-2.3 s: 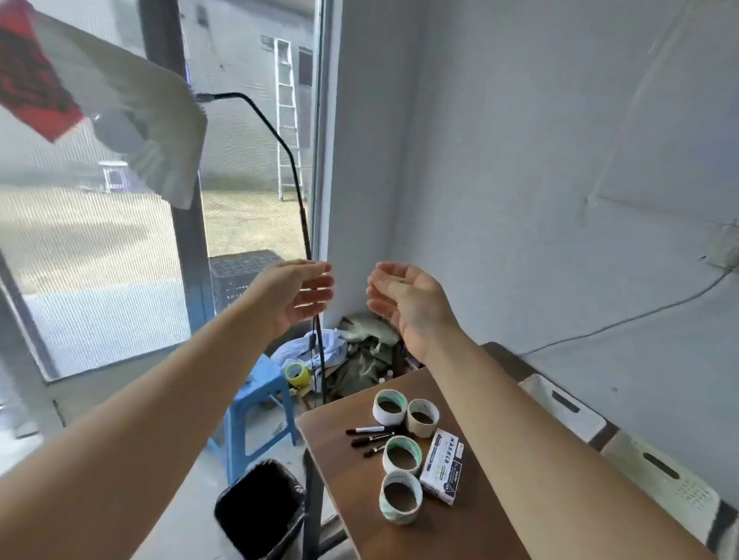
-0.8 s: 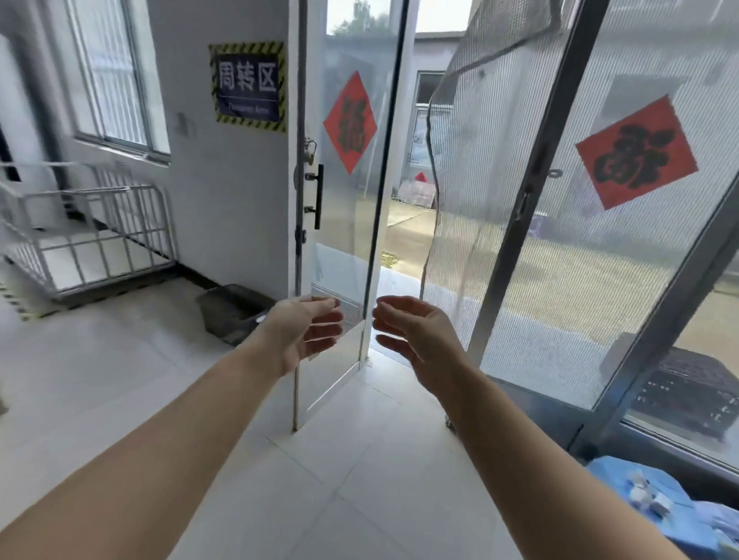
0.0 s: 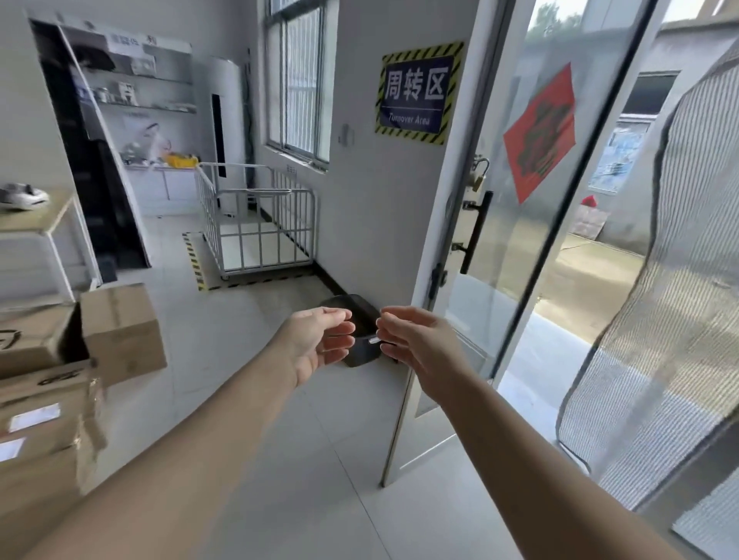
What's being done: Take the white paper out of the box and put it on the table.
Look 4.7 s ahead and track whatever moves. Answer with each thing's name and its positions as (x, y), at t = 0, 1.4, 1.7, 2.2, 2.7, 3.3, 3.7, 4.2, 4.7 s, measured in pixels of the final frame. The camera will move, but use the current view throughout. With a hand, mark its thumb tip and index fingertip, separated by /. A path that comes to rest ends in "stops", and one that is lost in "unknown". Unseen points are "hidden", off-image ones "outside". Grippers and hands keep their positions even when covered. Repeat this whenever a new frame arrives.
left hand: (343, 315)/(351, 317) (312, 222)/(315, 223) (321, 217)/(324, 217) (327, 217)/(329, 216) (339, 225)/(341, 225) (359, 242)/(361, 241) (361, 268)/(362, 269) (353, 312)/(355, 312) (347, 342)/(346, 345)
right hand: (380, 318)/(378, 315) (331, 228)/(331, 228) (339, 221)/(339, 220) (341, 223)/(341, 222) (347, 229)/(347, 228) (367, 245)/(367, 245) (369, 271)/(367, 273) (358, 316)/(356, 315) (350, 347)/(349, 346)

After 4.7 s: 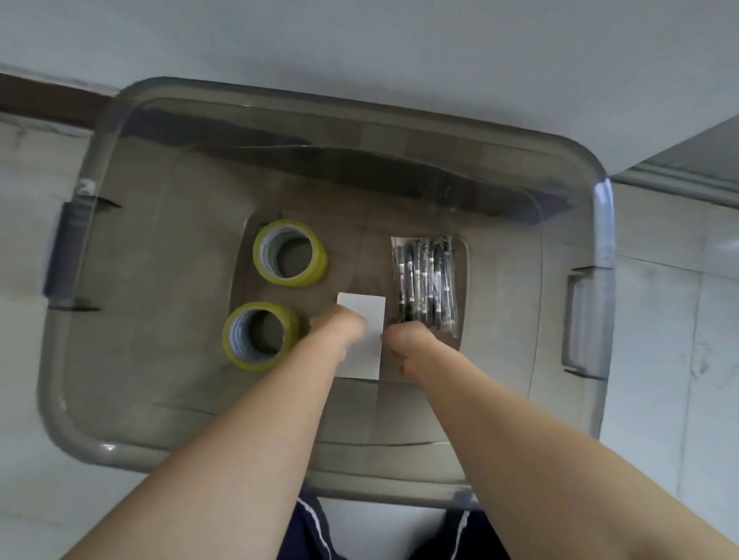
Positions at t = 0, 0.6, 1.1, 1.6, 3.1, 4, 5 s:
white paper: (360, 336) (362, 331) (399, 281) hidden hidden hidden hidden
left hand: (354, 327)/(347, 324) (341, 328)/(342, 322) (345, 275)/(350, 270) unknown
right hand: (389, 339)/(380, 340) (375, 344)/(366, 339) (434, 317)/(405, 319) unknown

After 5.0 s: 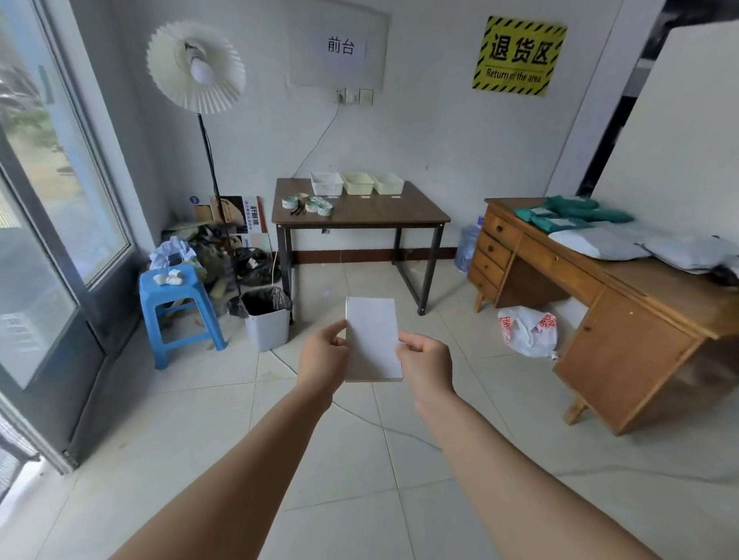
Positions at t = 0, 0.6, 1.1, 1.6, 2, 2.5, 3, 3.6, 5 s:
white paper: (373, 338) (411, 269) (399, 227) (389, 204) (392, 191) (385, 182) (368, 175) (364, 190) (358, 210)
left hand: (335, 349)/(346, 318) (388, 274)/(391, 257) (380, 228)/(381, 218) (373, 205)/(374, 198) (378, 193)/(379, 187) (373, 185)/(381, 178) (357, 173)/(358, 170) (355, 189)/(356, 187) (350, 208)/(348, 210)
right hand: (402, 349)/(397, 332) (435, 271)/(429, 264) (417, 227)/(414, 224) (405, 204)/(401, 201) (406, 189)/(403, 187) (395, 184)/(393, 182) (377, 174)/(376, 173) (372, 188)/(371, 188) (364, 208)/(363, 210)

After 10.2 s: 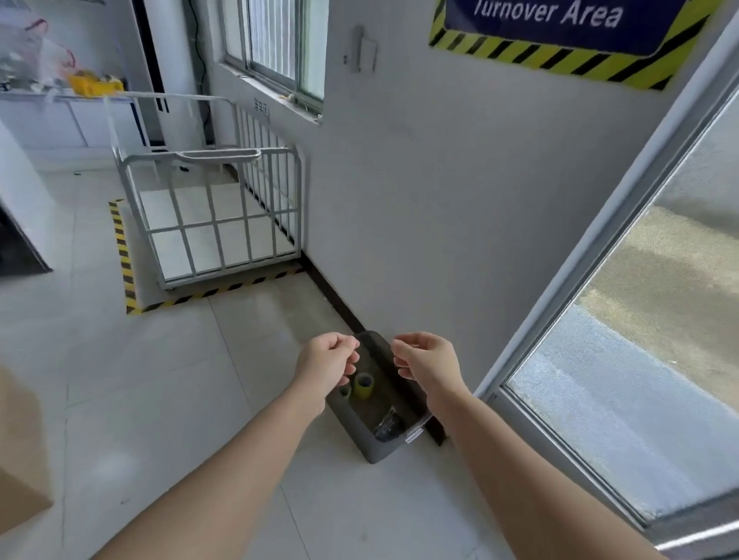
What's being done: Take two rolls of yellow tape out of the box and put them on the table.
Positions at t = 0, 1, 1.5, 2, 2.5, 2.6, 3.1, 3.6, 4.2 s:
left hand: (348, 339)/(359, 347) (366, 268)/(373, 270) (357, 290)/(360, 290) (351, 324)/(355, 325) (340, 365)/(342, 366) (338, 369)/(340, 370) (337, 383)/(328, 385) (335, 382)/(334, 391) (342, 377)/(336, 382)
right hand: (394, 340)/(392, 340) (394, 269)/(393, 270) (375, 285)/(375, 284) (371, 320)/(370, 323) (367, 359)/(368, 361) (366, 363)/(367, 365) (363, 372)/(371, 373) stops

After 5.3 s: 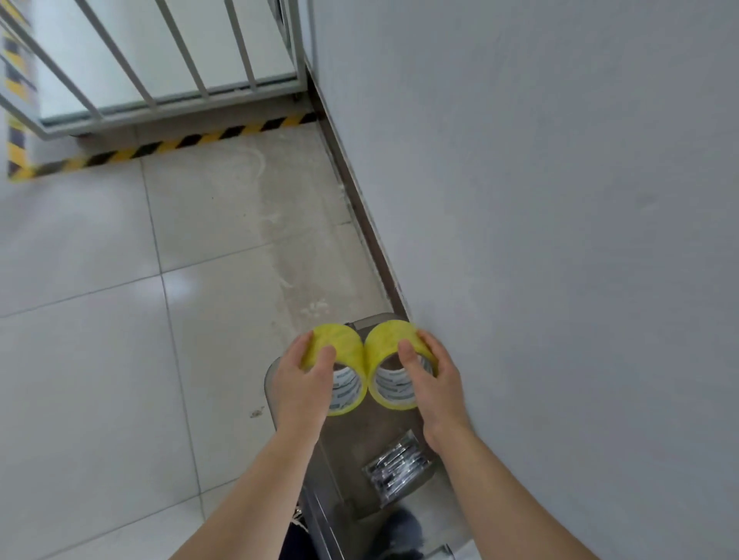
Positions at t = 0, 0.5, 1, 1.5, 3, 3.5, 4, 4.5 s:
yellow tape roll: (398, 364) (488, 324) hidden hidden hidden hidden hidden hidden
yellow tape roll: (334, 368) (328, 316) hidden hidden hidden hidden hidden hidden
left hand: (330, 344)/(316, 328) (314, 276)/(291, 238) unknown
right hand: (396, 340)/(414, 325) (508, 283)/(517, 238) unknown

